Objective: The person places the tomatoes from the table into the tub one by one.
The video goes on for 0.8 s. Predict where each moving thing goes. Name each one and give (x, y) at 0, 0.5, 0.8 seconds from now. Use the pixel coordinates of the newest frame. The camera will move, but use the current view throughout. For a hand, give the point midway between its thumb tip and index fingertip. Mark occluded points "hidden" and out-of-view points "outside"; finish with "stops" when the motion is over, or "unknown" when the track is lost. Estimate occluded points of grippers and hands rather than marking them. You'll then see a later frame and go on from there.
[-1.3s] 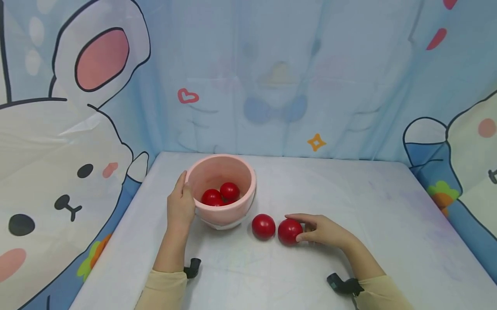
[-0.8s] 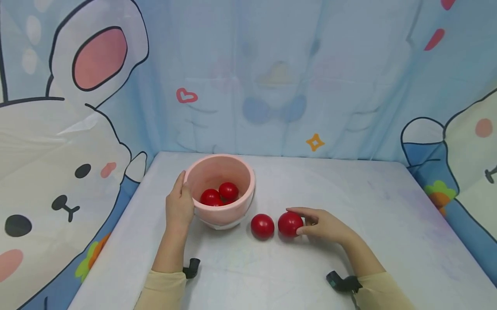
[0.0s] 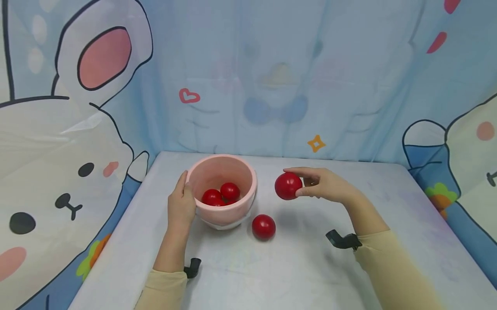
red tomato: (288, 186) (265, 162) (240, 158)
right hand: (302, 181) (280, 157) (257, 154)

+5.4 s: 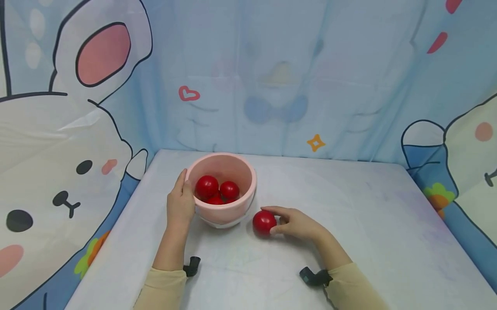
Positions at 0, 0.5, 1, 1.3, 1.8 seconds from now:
red tomato: (264, 222) (273, 184) (264, 168) (246, 162) (219, 157)
right hand: (278, 217) (287, 183) (279, 165) (261, 160) (236, 154)

